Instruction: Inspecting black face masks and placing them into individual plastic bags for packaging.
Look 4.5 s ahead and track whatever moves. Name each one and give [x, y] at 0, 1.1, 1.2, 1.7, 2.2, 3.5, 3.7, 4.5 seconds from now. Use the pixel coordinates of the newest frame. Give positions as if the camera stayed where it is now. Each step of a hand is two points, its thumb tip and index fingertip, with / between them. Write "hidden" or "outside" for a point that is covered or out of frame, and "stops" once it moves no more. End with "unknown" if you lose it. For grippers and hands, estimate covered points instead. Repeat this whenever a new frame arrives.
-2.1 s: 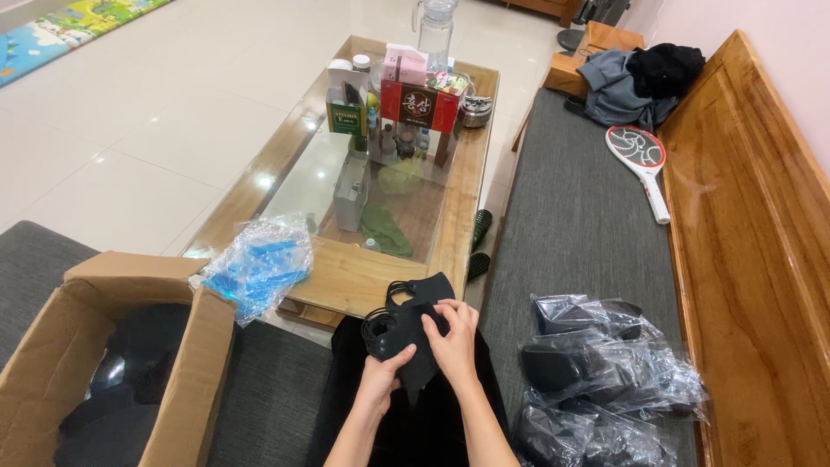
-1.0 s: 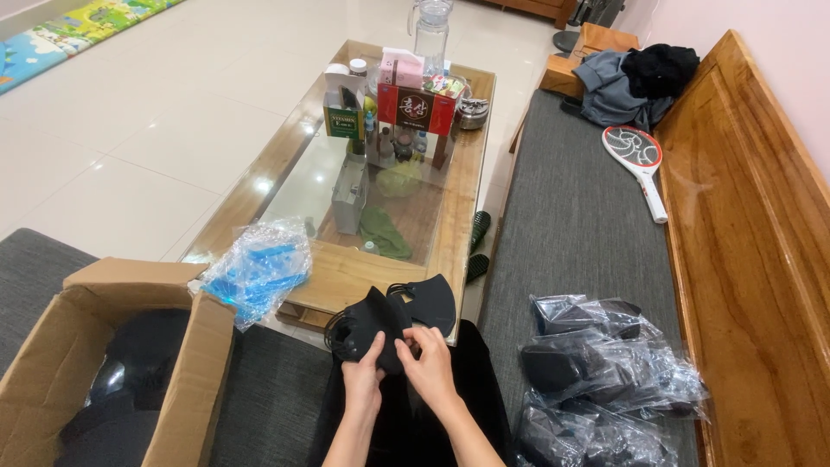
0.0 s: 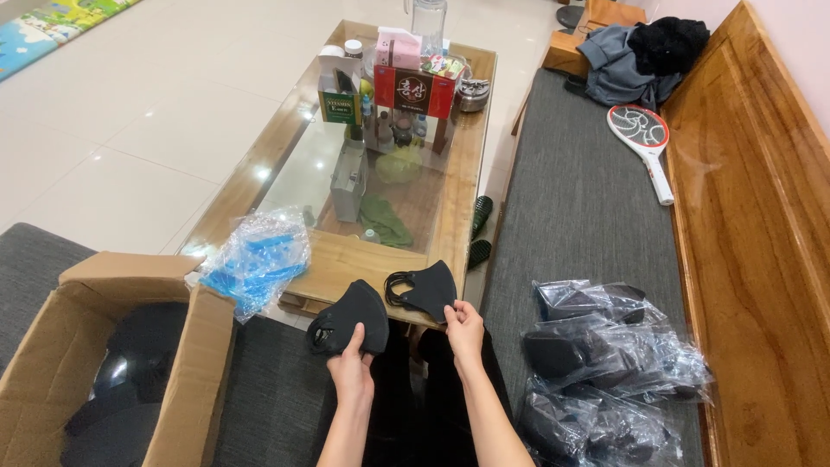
bunch of black face masks: [351, 320] [364, 323] [364, 323] [381, 328] [391, 338] [346, 324] [348, 322] [362, 322]
black face mask: hidden hidden hidden hidden [399, 334] [417, 289] [418, 292] [424, 292]
left hand: [357, 329]/[356, 327] [370, 332]/[373, 328] [370, 332]/[373, 328] [386, 333]/[389, 327] [404, 344]/[404, 341] [351, 333]/[352, 329] [354, 332]/[352, 327] [369, 333]/[368, 326]
right hand: [448, 309]/[449, 304] [437, 317]/[452, 299] [438, 317]/[452, 299] [426, 311]/[430, 295] [419, 319]/[424, 306] [438, 308]/[437, 308] [440, 311]/[443, 307] [440, 312]/[450, 296]

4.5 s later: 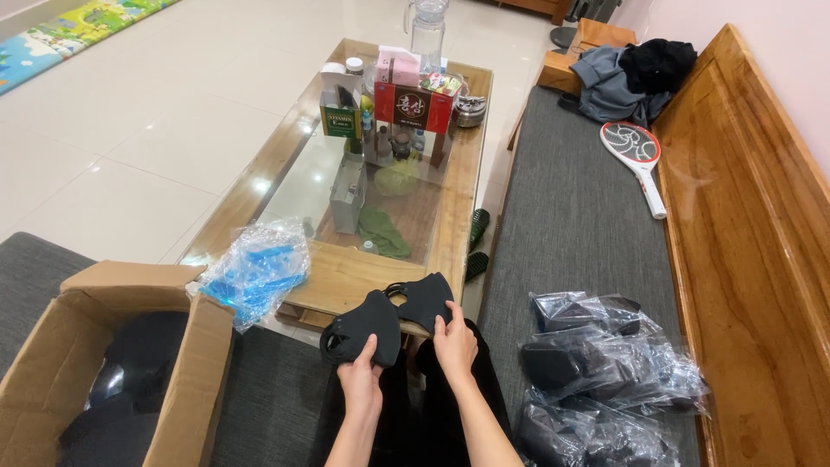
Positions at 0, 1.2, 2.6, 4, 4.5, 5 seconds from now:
black face mask: hidden hidden [382, 331] [423, 300] stops
left hand: [370, 340]/[368, 334] [373, 339]/[378, 335] [385, 340]/[387, 352] [372, 342]/[369, 335] [376, 343]/[373, 336] [379, 341]/[384, 338]
right hand: [440, 320]/[450, 304] [440, 322]/[448, 306] [403, 338]/[407, 329] [444, 315]/[452, 310] [436, 320]/[448, 307] [435, 323]/[447, 308]

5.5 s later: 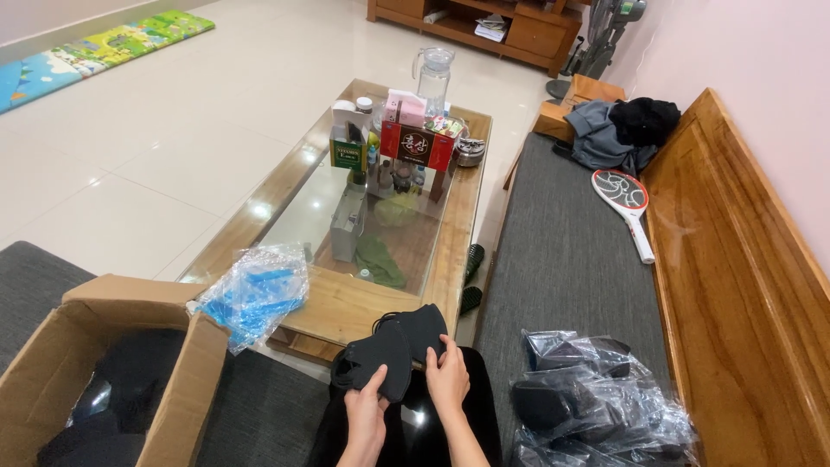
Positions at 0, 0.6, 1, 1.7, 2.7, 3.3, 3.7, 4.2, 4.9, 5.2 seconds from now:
bunch of black face masks: [376, 362] [382, 364] [382, 364] [391, 368] [355, 361] [343, 354] [356, 354] [364, 357] [368, 359] [375, 357]
black face mask: hidden hidden hidden [395, 365] [370, 352] [418, 323] stops
left hand: [381, 371]/[385, 367] [386, 374]/[389, 367] [387, 373]/[390, 368] [398, 377]/[400, 372] [372, 364]/[377, 372] [350, 365]/[348, 361] [365, 366]/[367, 363] [372, 369]/[375, 365] [376, 370]/[381, 370] [382, 370]/[386, 365]
right hand: [432, 352]/[443, 337] [431, 353]/[441, 338] [431, 353]/[441, 338] [418, 348]/[427, 330] [391, 373]/[394, 365] [436, 343]/[436, 342] [439, 344]/[446, 333] [438, 347]/[448, 331] [440, 346]/[447, 332] [427, 343]/[425, 337]

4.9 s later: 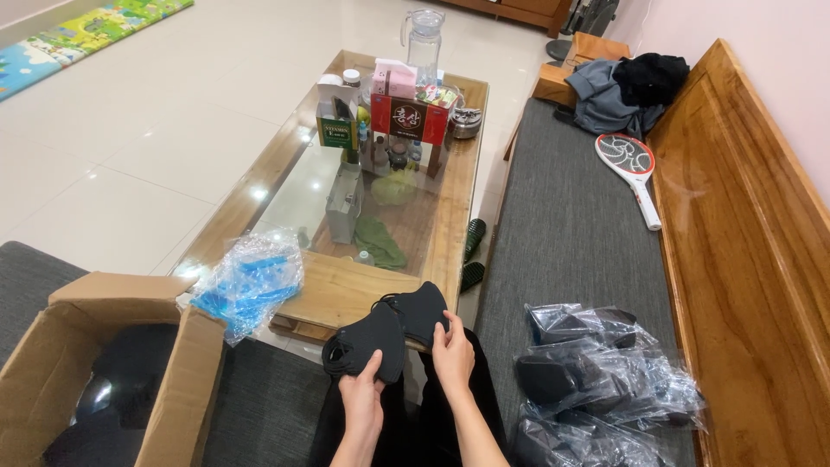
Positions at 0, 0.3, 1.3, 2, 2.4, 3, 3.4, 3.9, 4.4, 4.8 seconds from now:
bunch of black face masks: [367, 345] [374, 343] [379, 352] [359, 351] [346, 344] [359, 346] [366, 343] [386, 355] [378, 355] [352, 348]
black face mask: hidden hidden [387, 344] [394, 310] [413, 311] stops
black face mask: hidden hidden hidden hidden hidden hidden hidden [390, 353] [387, 350] [365, 341]
left hand: [376, 356]/[380, 355] [382, 356]/[385, 350] [393, 358]/[395, 362] [371, 354]/[373, 355] [354, 353]/[356, 350] [368, 355]/[372, 352] [372, 354]/[377, 350] [397, 363]/[394, 359] [394, 362]/[394, 361] [370, 352]/[373, 361]
right hand: [440, 329]/[446, 314] [426, 327]/[424, 320] [406, 336]/[414, 331] [422, 321]/[421, 317] [435, 323]/[441, 313] [434, 326]/[446, 308] [431, 326]/[435, 312] [410, 329]/[415, 317] [406, 334]/[412, 337] [391, 354]/[394, 347]

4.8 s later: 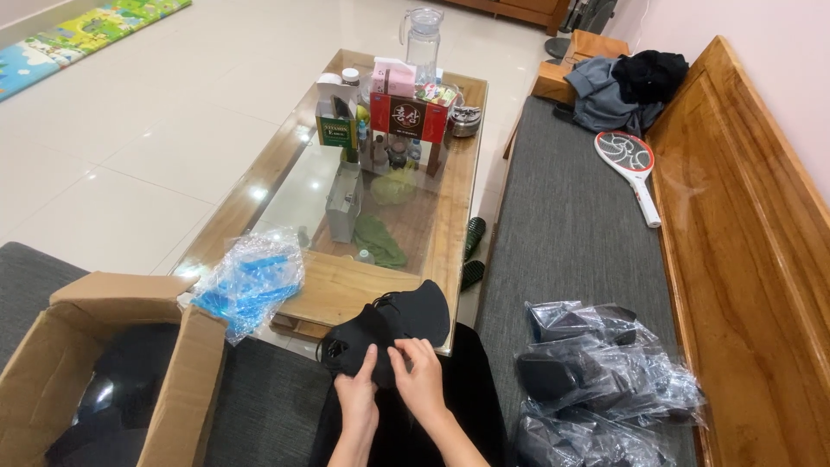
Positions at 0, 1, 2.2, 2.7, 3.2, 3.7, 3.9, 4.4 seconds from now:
bunch of black face masks: [353, 348] [355, 345] [375, 355] [352, 348] [353, 347] [355, 345] [358, 345] [363, 347]
black face mask: [366, 340] [415, 311] [419, 308] [419, 308] hidden hidden hidden hidden
black face mask: hidden hidden [384, 352] [369, 339] [401, 307] [417, 307] stops
left hand: [370, 351]/[373, 360] [363, 354]/[366, 351] [391, 360]/[392, 359] [367, 349]/[368, 361] [360, 355]/[363, 350] [361, 354]/[359, 348] [365, 356]/[365, 349] [370, 356]/[370, 349]
right hand: [392, 353]/[394, 346] [436, 328]/[444, 316] [405, 338]/[411, 332] [387, 359]/[390, 352] [423, 321]/[422, 319] [436, 322]/[443, 316] stops

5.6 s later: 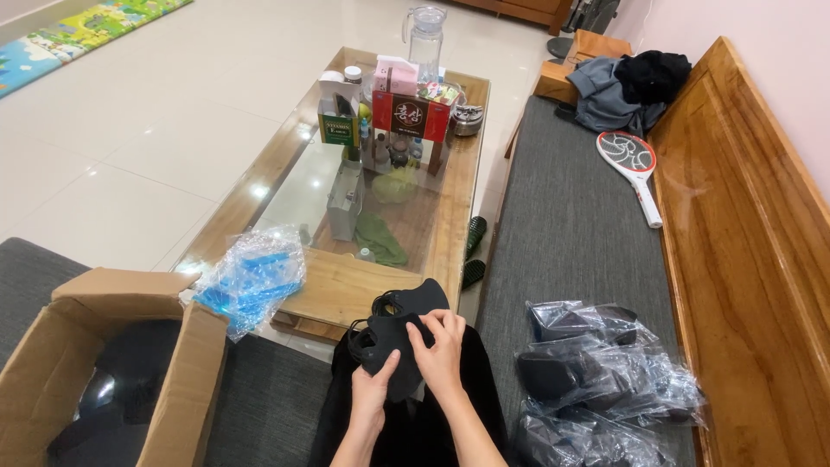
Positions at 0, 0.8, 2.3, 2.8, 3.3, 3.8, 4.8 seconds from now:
bunch of black face masks: [383, 350] [371, 351] [364, 345] [383, 349] [383, 353] [353, 345] [351, 344]
black face mask: [390, 345] [385, 328] [417, 311] [418, 305] [418, 305] [418, 305] hidden
black face mask: hidden hidden hidden [385, 346] [391, 349] [369, 337] [415, 309]
left hand: [394, 357]/[397, 357] [386, 355]/[386, 350] [367, 351]/[372, 347] [386, 352]/[388, 346] [393, 358]/[394, 353] [367, 349]/[368, 346] [355, 352]/[354, 346]
right hand: [410, 328]/[416, 323] [409, 334]/[411, 328] [432, 322]/[441, 310] [420, 318]/[420, 309] [410, 330]/[417, 329] [385, 357]/[391, 354] [433, 320]/[444, 306]

